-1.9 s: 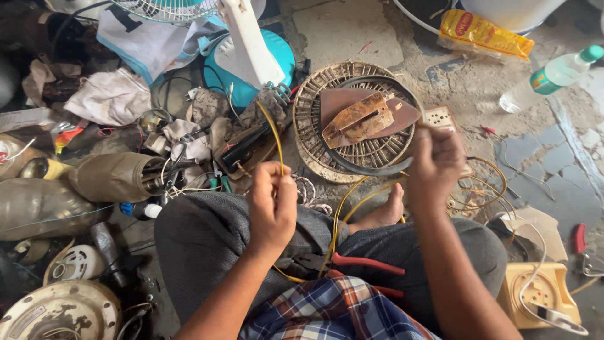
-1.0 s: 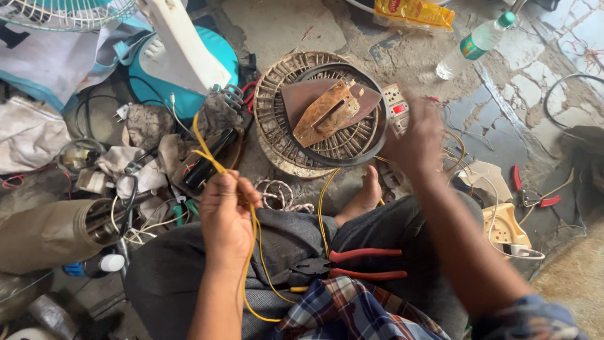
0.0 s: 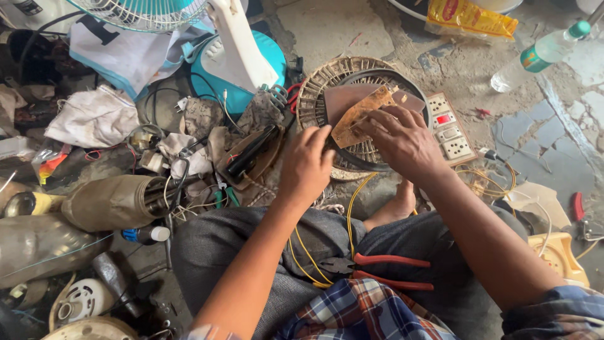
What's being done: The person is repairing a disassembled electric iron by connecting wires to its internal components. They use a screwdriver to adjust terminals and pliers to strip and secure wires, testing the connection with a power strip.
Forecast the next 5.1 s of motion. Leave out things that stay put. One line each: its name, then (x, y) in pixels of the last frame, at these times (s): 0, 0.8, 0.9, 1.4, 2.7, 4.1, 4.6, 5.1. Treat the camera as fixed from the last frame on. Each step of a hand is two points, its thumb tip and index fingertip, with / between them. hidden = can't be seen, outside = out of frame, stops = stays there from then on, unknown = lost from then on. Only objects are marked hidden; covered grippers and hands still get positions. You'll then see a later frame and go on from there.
yellow wire leads: (298, 238) (308, 254) stops
rusty mica heating element: (363, 116) (357, 113) (357, 112) (354, 109) (365, 120) (371, 160) stops
red-handled combination pliers: (372, 269) (372, 269) (372, 269) (372, 269) (372, 269) (372, 269) (414, 332) (434, 275)
green-handled screwdriver with yellow shaft: hidden hidden hidden hidden hidden hidden (353, 314) (375, 258)
left hand: (331, 151)/(324, 125) (340, 144)/(332, 121) (340, 144)/(332, 121) (343, 142)/(333, 121) (339, 136)/(335, 133) (198, 199)/(186, 188) (271, 217)/(265, 208) (278, 225)/(276, 216)
right hand: (374, 143)/(360, 123) (363, 140)/(358, 120) (362, 138)/(358, 120) (357, 132)/(350, 120) (405, 164)/(405, 148) (368, 300)/(366, 284) (375, 319)/(376, 307) (396, 272)/(392, 258)

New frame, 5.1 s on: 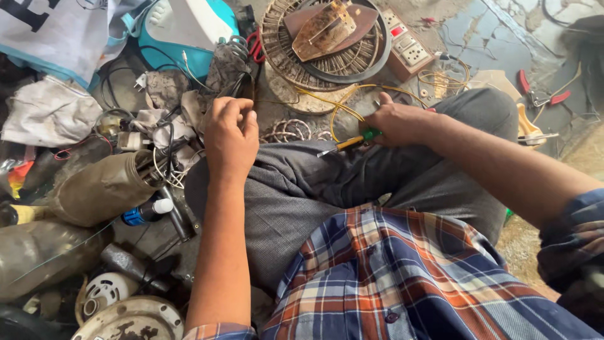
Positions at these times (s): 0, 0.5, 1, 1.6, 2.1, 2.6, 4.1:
rusty mica heating element: (324, 31) (324, 31) (324, 31) (324, 31) (324, 31) (304, 25) (310, 24)
red-handled combination pliers: (401, 118) (351, 132) hidden hidden (338, 124) stops
green-handled screwdriver with yellow shaft: (353, 142) (340, 150) (424, 185) hidden hidden hidden hidden
yellow tester screwdriver: hidden hidden hidden (429, 144) (381, 24) (340, 66) (327, 67)
left hand: (253, 114)/(248, 105) (340, 214)/(339, 215) (338, 225)/(336, 226) (328, 242)/(335, 241) (295, 80)/(292, 74) (289, 51)/(279, 41) (286, 39)/(285, 40)
right hand: (374, 145)/(367, 136) (380, 136)/(372, 111) (430, 186)/(431, 180) (449, 157)/(447, 157) (395, 41)/(395, 34) (341, 69)/(342, 57) (325, 72)/(326, 60)

